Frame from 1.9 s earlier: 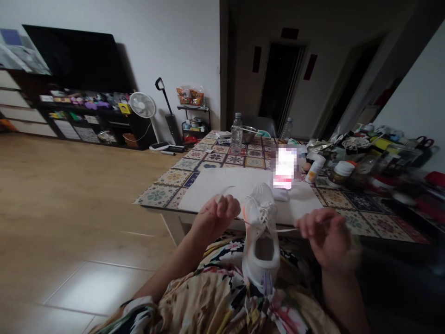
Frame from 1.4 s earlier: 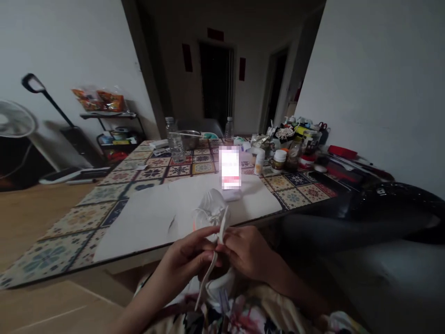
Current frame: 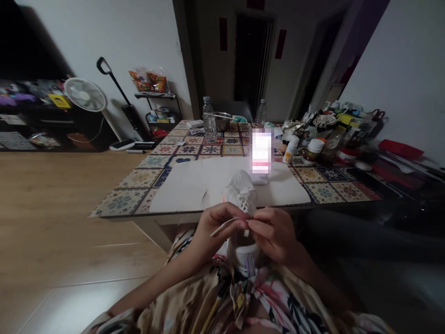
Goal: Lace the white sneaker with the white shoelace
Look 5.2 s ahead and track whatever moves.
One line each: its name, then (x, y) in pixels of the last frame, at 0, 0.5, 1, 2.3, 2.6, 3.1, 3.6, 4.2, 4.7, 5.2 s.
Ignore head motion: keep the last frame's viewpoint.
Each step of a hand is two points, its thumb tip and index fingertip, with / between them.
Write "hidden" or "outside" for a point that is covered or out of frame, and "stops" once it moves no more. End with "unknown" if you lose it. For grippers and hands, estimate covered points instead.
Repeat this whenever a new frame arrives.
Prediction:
white shoelace: (245, 215) (245, 204) (245, 212) (243, 211) (244, 210) (248, 208) (246, 208) (246, 211) (244, 216) (248, 221)
left hand: (251, 224)/(243, 224) (212, 188)/(207, 193) (226, 211)/(227, 215) (244, 219)/(242, 222) (248, 215)/(245, 209) (252, 221)/(245, 221) (248, 215)/(246, 215) (245, 209)/(240, 217) (235, 201)/(235, 203) (242, 226)/(241, 220)
right hand: (252, 229)/(245, 228) (290, 199)/(287, 204) (268, 211)/(272, 225) (249, 211)/(244, 210) (246, 217)/(247, 215) (254, 207)/(254, 207) (249, 214)/(246, 218) (250, 222)/(249, 224) (247, 231)/(250, 227) (303, 292)/(291, 279)

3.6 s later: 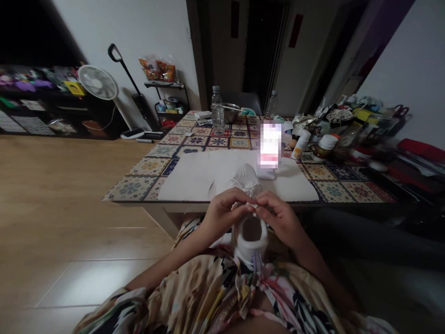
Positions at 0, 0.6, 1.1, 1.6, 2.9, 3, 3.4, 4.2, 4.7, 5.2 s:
white shoelace: (253, 201) (253, 205) (250, 210) (255, 214) (248, 204) (248, 204) (245, 203) (253, 202) (256, 213) (261, 205)
left hand: (256, 209)/(253, 209) (252, 203)/(247, 210) (242, 194)/(241, 196) (248, 219)/(247, 213) (248, 210)/(245, 197) (247, 210)/(243, 195) (237, 205)/(236, 187) (188, 178)/(177, 184) (260, 217)/(255, 218) (258, 223)/(258, 226)
right hand: (256, 208)/(253, 212) (257, 216)/(256, 218) (254, 224)/(257, 221) (312, 291)/(298, 276) (266, 205)/(262, 201) (259, 212)/(254, 208) (266, 214)/(265, 220) (332, 179)/(324, 186) (260, 224)/(254, 221) (265, 213)/(263, 212)

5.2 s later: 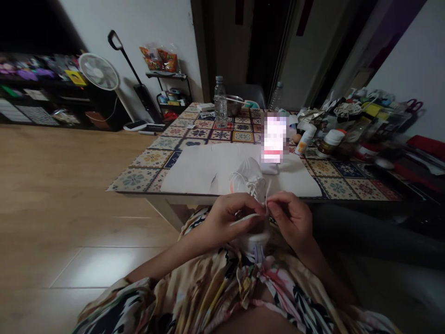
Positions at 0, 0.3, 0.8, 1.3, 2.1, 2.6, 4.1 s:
white shoelace: (264, 199) (256, 206) (260, 205) (251, 197) (252, 200) (256, 195) (256, 192)
left hand: (260, 217)/(261, 220) (260, 213)/(257, 215) (261, 210)/(251, 210) (214, 170)/(209, 177) (235, 204)/(236, 209) (251, 200)/(249, 202) (257, 202)/(254, 202)
right hand: (268, 207)/(266, 206) (261, 216)/(261, 216) (264, 219)/(256, 215) (329, 189)/(324, 196) (272, 210)/(272, 214) (267, 195)/(264, 197) (259, 200)/(261, 198)

